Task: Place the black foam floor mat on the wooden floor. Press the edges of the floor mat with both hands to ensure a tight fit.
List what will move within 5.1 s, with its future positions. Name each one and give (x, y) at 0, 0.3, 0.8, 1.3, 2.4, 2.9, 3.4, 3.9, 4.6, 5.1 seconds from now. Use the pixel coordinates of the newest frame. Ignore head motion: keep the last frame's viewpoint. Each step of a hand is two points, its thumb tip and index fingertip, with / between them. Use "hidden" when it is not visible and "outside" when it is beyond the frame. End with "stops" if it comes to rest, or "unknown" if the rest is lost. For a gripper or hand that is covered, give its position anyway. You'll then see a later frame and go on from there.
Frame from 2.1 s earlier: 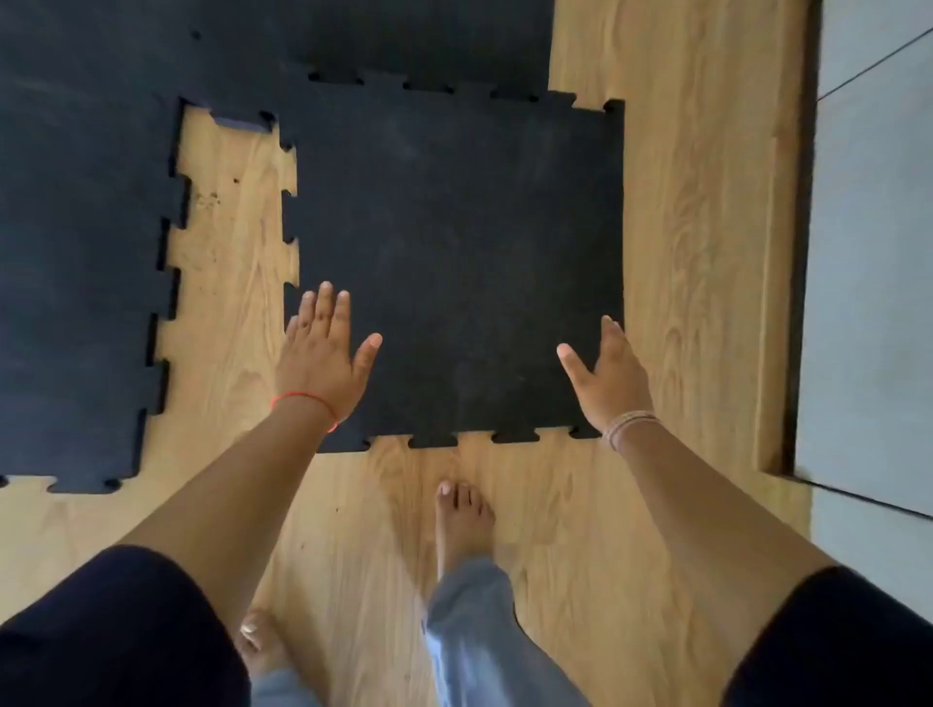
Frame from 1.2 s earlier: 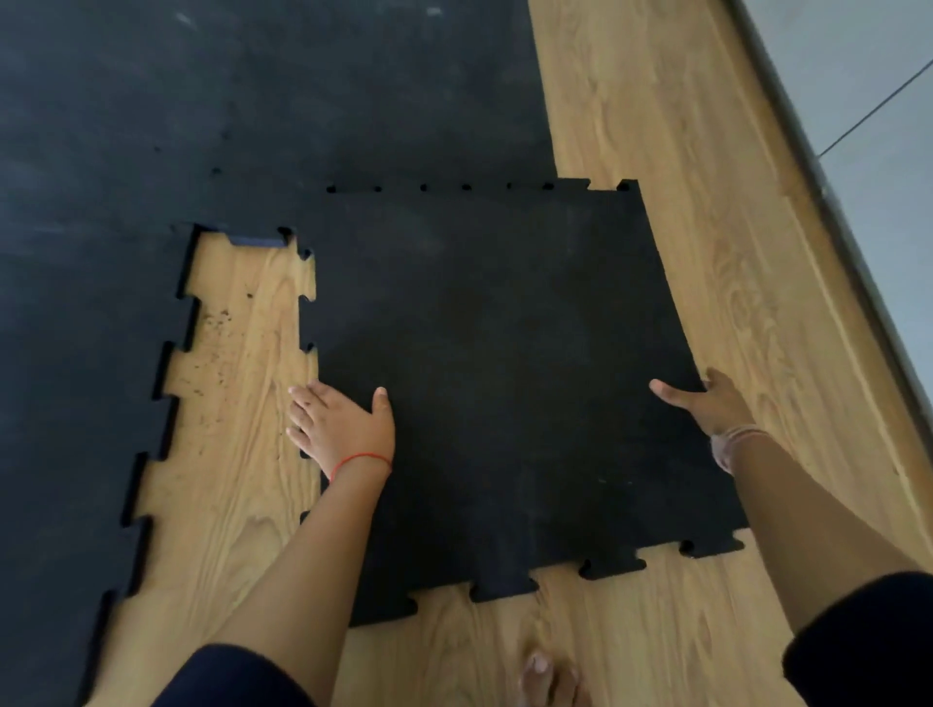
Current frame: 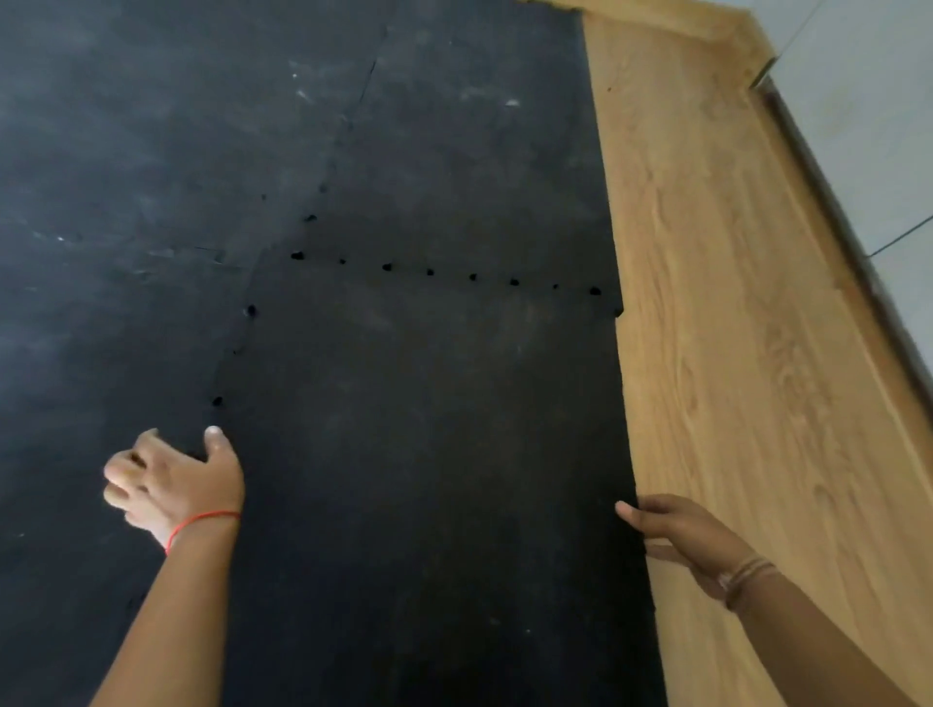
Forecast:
black interlocking foam mat tile: (423, 478) (436, 456) (435, 455) (438, 454) (427, 458) (436, 454) (373, 482) (373, 466) (386, 481) (379, 486)
left hand: (210, 431)/(155, 441) (295, 444)/(220, 431) (326, 472)/(261, 455) (303, 449)/(233, 432) (303, 414)/(215, 413) (280, 436)/(180, 433) (164, 604)/(130, 643) (155, 613)/(130, 650) (207, 672)/(136, 696) (188, 686)/(115, 688)
right hand: (606, 507)/(621, 496) (533, 342)/(563, 306) (452, 298)/(490, 284) (446, 320)/(497, 291) (571, 367)/(616, 350) (471, 352)/(510, 294) (157, 533)/(177, 469) (173, 535)/(188, 472) (180, 536)/(188, 466) (198, 585)/(165, 506)

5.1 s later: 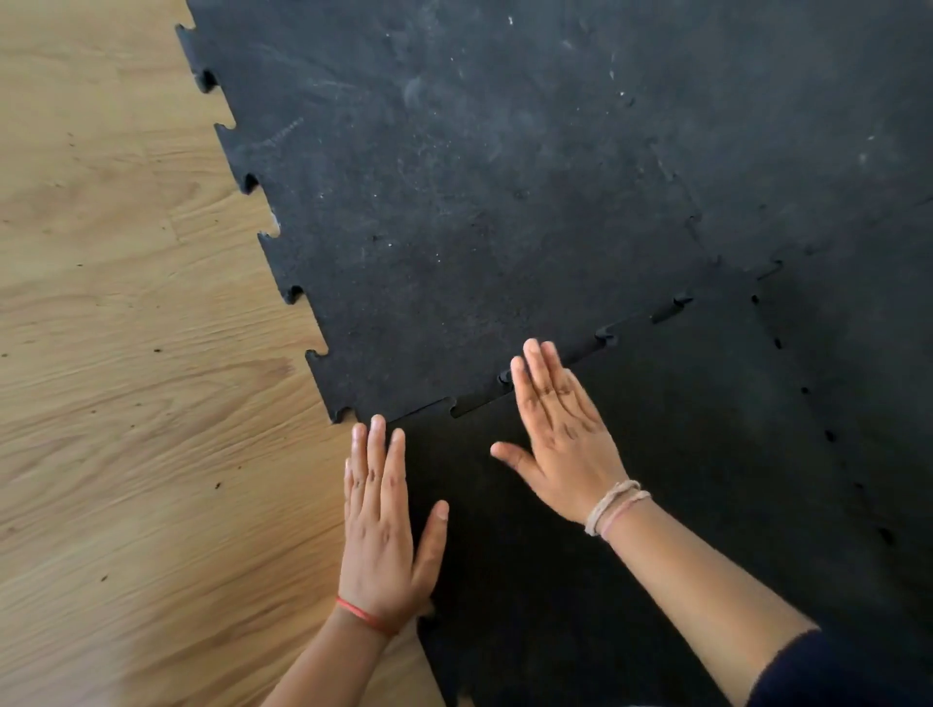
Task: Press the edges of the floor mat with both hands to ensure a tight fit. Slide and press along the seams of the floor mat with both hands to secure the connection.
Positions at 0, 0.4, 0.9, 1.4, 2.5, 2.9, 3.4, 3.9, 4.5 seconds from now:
black interlocking foam mat tile: (671, 539) (687, 538) (673, 513) stops
left hand: (443, 491)/(398, 424) (439, 490)/(423, 433) (442, 490)/(428, 427) (491, 471)/(470, 408) (437, 481)/(411, 425) (436, 476)/(417, 421) (569, 439)/(569, 359) (561, 420)/(534, 382) (634, 393)/(618, 341)
right hand: (493, 429)/(525, 352) (498, 434)/(548, 363) (497, 429)/(540, 361) (573, 429)/(613, 355) (486, 496)/(521, 360) (485, 489)/(519, 356) (570, 454)/(604, 335) (576, 454)/(601, 336) (605, 424)/(674, 329)

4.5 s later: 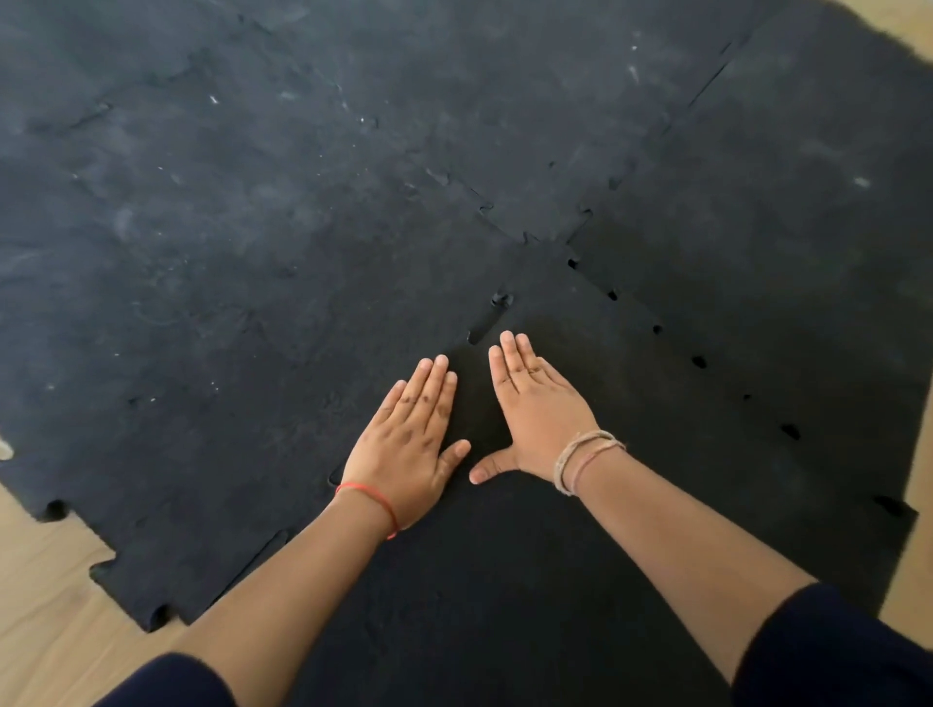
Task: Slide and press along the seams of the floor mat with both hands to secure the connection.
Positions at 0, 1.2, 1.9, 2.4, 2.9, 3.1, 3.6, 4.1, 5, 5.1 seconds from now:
left hand: (469, 428)/(445, 373) (472, 403)/(449, 371) (536, 324)/(529, 278) (538, 324)/(527, 278) (556, 302)/(552, 256) (555, 299)/(551, 256) (528, 402)/(497, 344) (439, 463)/(408, 421) (557, 368)/(548, 310) (575, 343)/(566, 287)
right hand: (464, 466)/(494, 335) (497, 380)/(506, 283) (525, 358)/(583, 302) (530, 354)/(583, 296) (589, 341)/(621, 299) (582, 336)/(619, 297) (574, 349)/(632, 284) (556, 361)/(603, 271) (577, 373)/(635, 325) (571, 370)/(622, 318)

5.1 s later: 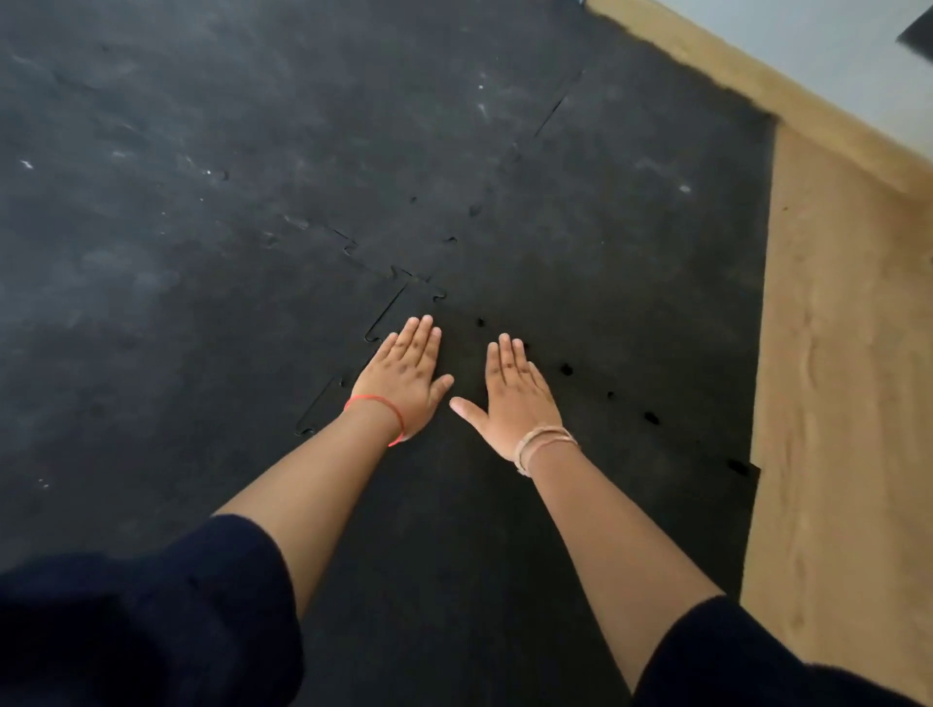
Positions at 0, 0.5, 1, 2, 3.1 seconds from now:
left hand: (450, 367)/(436, 315) (452, 361)/(438, 311) (529, 395)/(514, 342) (595, 430)/(591, 379) (632, 470)/(620, 404)
right hand: (452, 394)/(494, 337) (452, 391)/(492, 336) (530, 434)/(584, 380) (601, 473)/(652, 423) (662, 511)/(739, 478)

